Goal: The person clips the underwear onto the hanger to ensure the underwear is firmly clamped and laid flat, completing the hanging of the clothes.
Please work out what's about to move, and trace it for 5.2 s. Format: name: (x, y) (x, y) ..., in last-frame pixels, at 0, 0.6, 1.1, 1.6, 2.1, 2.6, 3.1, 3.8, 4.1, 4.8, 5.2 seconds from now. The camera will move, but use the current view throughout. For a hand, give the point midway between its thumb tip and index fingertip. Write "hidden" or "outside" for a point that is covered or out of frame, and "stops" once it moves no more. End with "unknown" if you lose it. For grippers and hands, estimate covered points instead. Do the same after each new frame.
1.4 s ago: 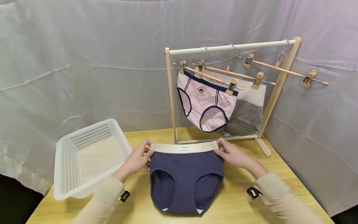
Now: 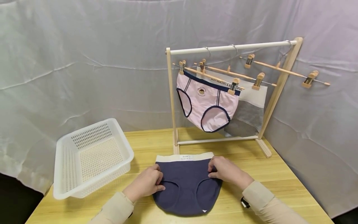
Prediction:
right hand: (211, 175) (210, 174) (223, 153) (258, 113) (307, 67) (300, 72) (294, 78) (292, 79) (293, 77) (300, 77) (308, 81)

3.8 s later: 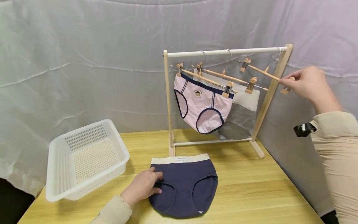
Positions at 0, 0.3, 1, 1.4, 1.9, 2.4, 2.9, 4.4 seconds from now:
wooden clip hanger: (265, 73) (266, 71) (271, 69) (275, 73) (279, 75) (273, 79) (248, 89) (177, 152)
right hand: (283, 82) (284, 81) (290, 81) (298, 84) (307, 82) (303, 87) (280, 97) (194, 152)

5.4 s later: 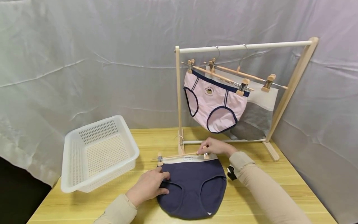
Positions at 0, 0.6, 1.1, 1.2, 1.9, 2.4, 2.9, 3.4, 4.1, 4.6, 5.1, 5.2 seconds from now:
wooden clip hanger: (182, 155) (191, 154) stops
left hand: (169, 188) (169, 188) (169, 187) (169, 187) (170, 185) (180, 184) (172, 173) (160, 159) stops
right hand: (199, 154) (206, 153) (204, 152) (205, 152) (204, 151) (204, 151) (201, 148) (177, 149) (169, 152) (169, 150) stops

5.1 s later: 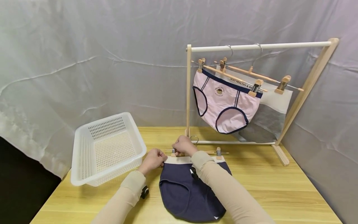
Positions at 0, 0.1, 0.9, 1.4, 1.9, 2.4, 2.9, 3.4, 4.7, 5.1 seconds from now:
left hand: (167, 159) (167, 159) (168, 157) (169, 156) (169, 155) (169, 154) (169, 154) (169, 156) (196, 147) (211, 147)
right hand: (175, 148) (174, 148) (173, 144) (174, 143) (174, 143) (174, 144) (173, 146) (176, 146) (211, 153) (223, 156)

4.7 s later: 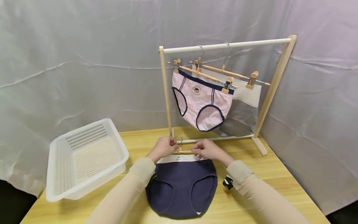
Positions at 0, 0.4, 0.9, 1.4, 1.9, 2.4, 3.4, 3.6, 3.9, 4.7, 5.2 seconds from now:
left hand: (179, 147) (194, 146) (203, 146) (203, 146) (204, 143) (204, 146) (204, 143) (204, 143) (204, 143) (204, 143) (204, 146)
right hand: (194, 152) (206, 154) (210, 158) stops

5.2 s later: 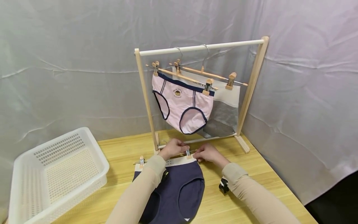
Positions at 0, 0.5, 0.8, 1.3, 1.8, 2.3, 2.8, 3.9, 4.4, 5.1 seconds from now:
navy underwear with cream waistband: (171, 187) (170, 188) (169, 188) (168, 190) (168, 190) (168, 190) (170, 189) (195, 181) (218, 183) (258, 174)
wooden clip hanger: (165, 157) (165, 158) (165, 157) (166, 157) (166, 157) (166, 158) (167, 156) (196, 150) (220, 149) (259, 142)
left hand: (190, 148) (181, 145) (172, 144) (163, 139) (152, 131) (151, 120) (151, 112) stops
right hand: (195, 157) (196, 149) (188, 148) (179, 151) (179, 156) (179, 156) (181, 154) (211, 149) (237, 149) (281, 145)

